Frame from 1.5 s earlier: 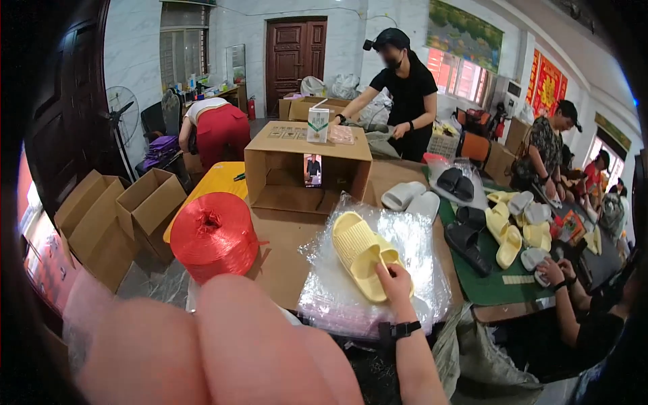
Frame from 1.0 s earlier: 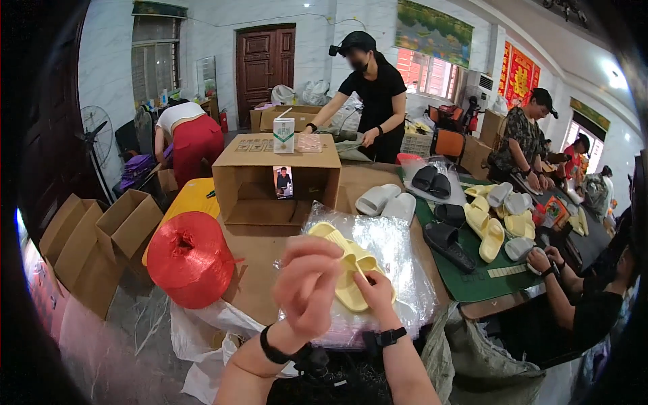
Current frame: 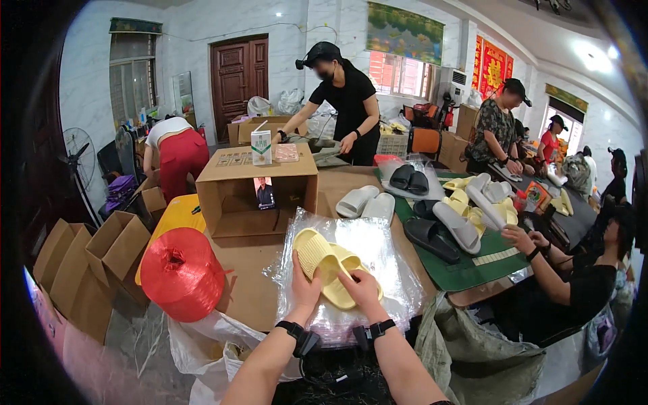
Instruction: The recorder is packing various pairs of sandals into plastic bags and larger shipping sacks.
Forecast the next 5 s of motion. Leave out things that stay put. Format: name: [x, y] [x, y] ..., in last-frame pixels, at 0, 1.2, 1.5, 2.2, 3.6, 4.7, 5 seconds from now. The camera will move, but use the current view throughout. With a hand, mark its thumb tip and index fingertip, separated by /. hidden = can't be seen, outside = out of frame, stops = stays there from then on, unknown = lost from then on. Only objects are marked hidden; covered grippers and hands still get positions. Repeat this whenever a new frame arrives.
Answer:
pair of yellow sandals: [334, 267] [333, 267] [333, 267] [333, 266] [321, 276] [359, 275] [388, 274]
right hand: [340, 275]/[346, 277] [342, 275]/[346, 277] [341, 274]/[347, 277] [343, 274]/[348, 275] [337, 276]/[342, 271] [356, 270]/[369, 275] [393, 269]/[399, 282]

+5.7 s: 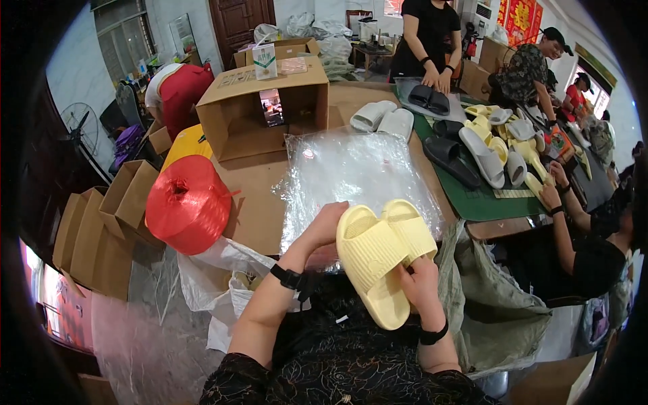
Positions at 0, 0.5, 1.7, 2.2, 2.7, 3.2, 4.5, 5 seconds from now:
pair of yellow sandals: [386, 255] [388, 260] [339, 205] [349, 198] [305, 179] [200, 272] hidden hidden
clear plastic bag: [356, 197] [354, 198] [345, 205] [349, 202] [277, 198] [194, 277] hidden hidden
left hand: [357, 225]/[359, 212] [344, 209]/[349, 205] [333, 198]/[319, 189] [353, 186]/[341, 183] [284, 199]/[273, 188] [201, 285]/[186, 279] [278, 291]/[284, 292] [239, 299]/[234, 298]
right hand: [394, 266]/[398, 254] [395, 268]/[404, 271] [397, 209]/[392, 212] [394, 194]/[391, 190] [399, 194]/[394, 190] [399, 193]/[395, 189] [406, 195]/[401, 192] [402, 193]/[397, 189]

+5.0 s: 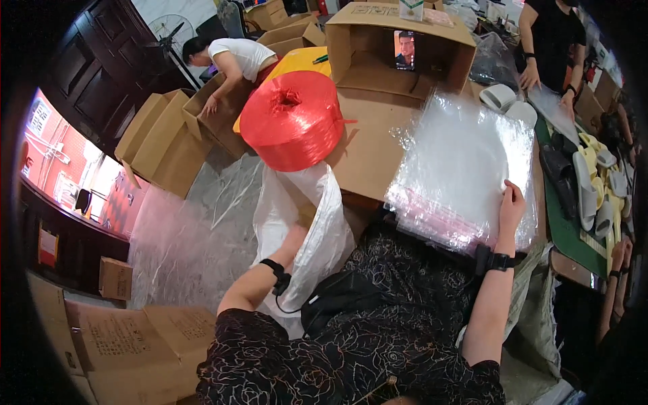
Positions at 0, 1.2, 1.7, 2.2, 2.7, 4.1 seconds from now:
white woven sack: [302, 228] [287, 224] [270, 214] [258, 204] [291, 225] [304, 211]
left hand: [307, 230]/[302, 227] [325, 232]/[326, 234] [283, 189]/[292, 187] [259, 162]/[267, 154] [306, 234]/[309, 223] [334, 204]/[350, 205]

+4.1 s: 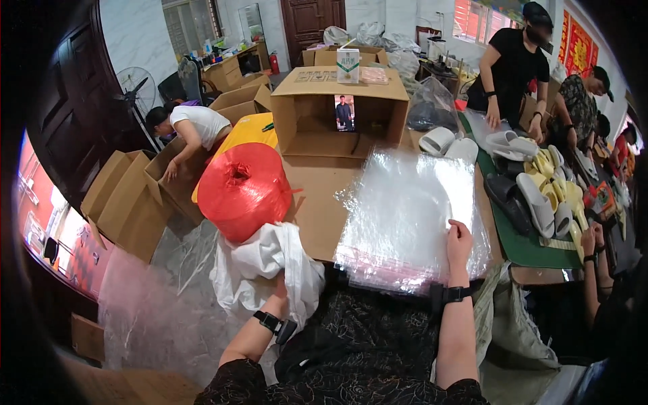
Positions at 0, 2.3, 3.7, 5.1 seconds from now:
pair of black sandals: [508, 193] [508, 193] [508, 193] [522, 191]
white woven sack: [265, 275] [257, 288] stops
left hand: [293, 266]/[308, 266] [411, 231]/[416, 214] [389, 225]/[372, 199] [401, 246]/[397, 223]
right hand: [455, 227]/[451, 223] [454, 226]/[450, 222] [448, 232]/[477, 222] [526, 172]/[528, 158]

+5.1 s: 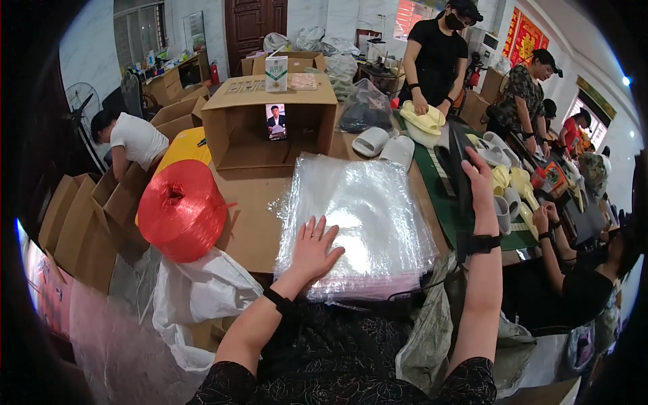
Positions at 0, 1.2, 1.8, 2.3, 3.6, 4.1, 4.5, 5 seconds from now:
pair of black sandals: [461, 182] [372, 223] [360, 220] [360, 239] stops
right hand: [464, 162]/[466, 149] [392, 221]/[396, 212] [368, 220]/[369, 209] [363, 243]/[372, 232] stops

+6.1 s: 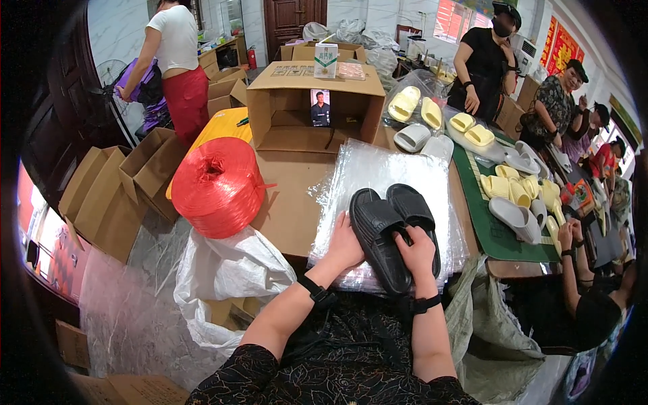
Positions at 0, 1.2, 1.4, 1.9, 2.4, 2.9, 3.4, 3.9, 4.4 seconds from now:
pair of black sandals: [394, 231] [394, 231] [394, 231] [397, 231] [464, 242] [436, 277] [417, 282] [409, 272] [398, 254]
clear plastic bag: [388, 215] [388, 215] [388, 215] [388, 215] [388, 215] [383, 219] [395, 217] [393, 213] [401, 222]
left hand: [371, 239]/[371, 218] [370, 238]/[370, 219] [371, 239]/[370, 220] [370, 243]/[370, 220] [373, 274]/[386, 240] [386, 230]/[389, 226] [395, 243]/[402, 229] [387, 235]/[396, 219] [407, 266]/[423, 249]
right hand: [397, 234]/[406, 228] [396, 234]/[405, 229] [396, 234]/[405, 229] [399, 233]/[407, 230] [471, 251]/[470, 250] [451, 300]/[455, 291] [416, 283]/[426, 286] [408, 273]/[417, 273] [400, 262]/[409, 256]

